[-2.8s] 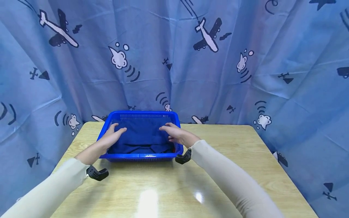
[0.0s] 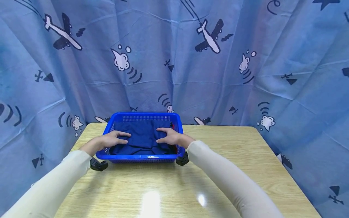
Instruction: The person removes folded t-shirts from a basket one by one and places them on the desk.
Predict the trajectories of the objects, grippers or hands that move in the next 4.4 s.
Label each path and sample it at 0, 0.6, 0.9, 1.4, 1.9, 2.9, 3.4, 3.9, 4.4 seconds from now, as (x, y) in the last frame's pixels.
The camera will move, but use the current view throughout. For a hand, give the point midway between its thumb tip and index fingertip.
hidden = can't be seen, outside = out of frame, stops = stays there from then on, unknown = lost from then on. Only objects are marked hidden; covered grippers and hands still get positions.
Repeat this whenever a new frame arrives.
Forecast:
folded navy blue t-shirt: (142, 137) (143, 137) (143, 134) (143, 132) (143, 127) (143, 122) (150, 122) (160, 122) (174, 122)
left hand: (136, 139) (135, 134) (133, 131) (134, 127) (132, 122) unknown
right hand: (162, 135) (163, 132) (163, 127) (166, 124) (168, 121) (171, 117) (178, 116) (188, 115) (201, 115)

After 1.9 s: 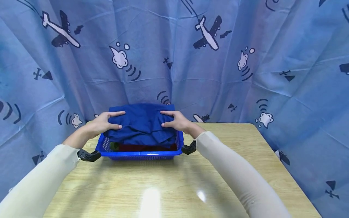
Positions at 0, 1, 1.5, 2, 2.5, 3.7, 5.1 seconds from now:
folded navy blue t-shirt: (142, 125) (142, 120) (149, 120) (159, 120) (172, 119) (198, 122) (213, 129)
right hand: (167, 118) (170, 114) (177, 114) (187, 113) (199, 112) (221, 115) (234, 122)

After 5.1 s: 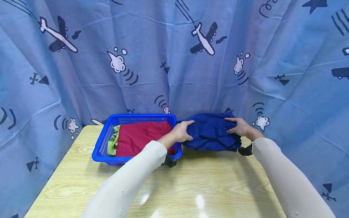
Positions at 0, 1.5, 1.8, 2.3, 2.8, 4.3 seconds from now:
folded navy blue t-shirt: (210, 132) (205, 138) stops
left hand: (200, 129) (195, 136) (195, 136) (195, 135) (193, 131) (150, 129)
right hand: (231, 125) (224, 132) (224, 132) (225, 133) (222, 129) (185, 125)

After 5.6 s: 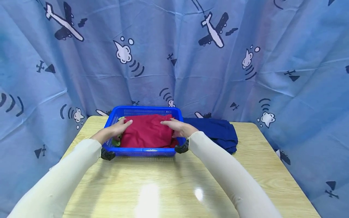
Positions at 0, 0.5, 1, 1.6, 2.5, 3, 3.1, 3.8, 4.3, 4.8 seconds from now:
left hand: (135, 119) (138, 121) (141, 123) (143, 121) (148, 132) (147, 129) (147, 127) (144, 122) (147, 129) (148, 130)
right hand: (171, 121) (171, 123) (171, 122) (171, 120) (163, 129) (166, 127) (166, 126) (169, 120) (169, 123) (168, 125)

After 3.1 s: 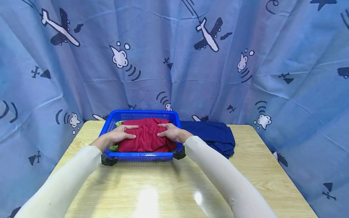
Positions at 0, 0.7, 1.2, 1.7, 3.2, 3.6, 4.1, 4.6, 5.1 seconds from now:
folded red t-shirt: (146, 135) (145, 133) (148, 136) (148, 136) (149, 134) (148, 132) (147, 128) (147, 124) (154, 122)
left hand: (144, 131) (141, 126) (144, 133) (145, 134) (146, 127) (143, 125) (140, 121) (140, 116) (145, 113)
right hand: (163, 130) (165, 123) (166, 127) (165, 129) (165, 126) (167, 123) (166, 119) (168, 114) (174, 111)

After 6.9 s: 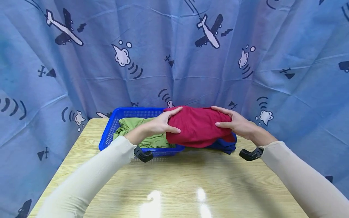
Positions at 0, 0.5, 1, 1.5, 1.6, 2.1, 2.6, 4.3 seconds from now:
folded red t-shirt: (199, 127) (215, 133) (229, 140) (240, 145) (242, 146) (251, 151) (258, 155) (260, 166)
left hand: (188, 119) (204, 125) (218, 134) (230, 141) (232, 142) (241, 149) (247, 152) (243, 162)
right hand: (218, 116) (235, 122) (248, 130) (258, 134) (260, 134) (270, 140) (275, 144) unknown

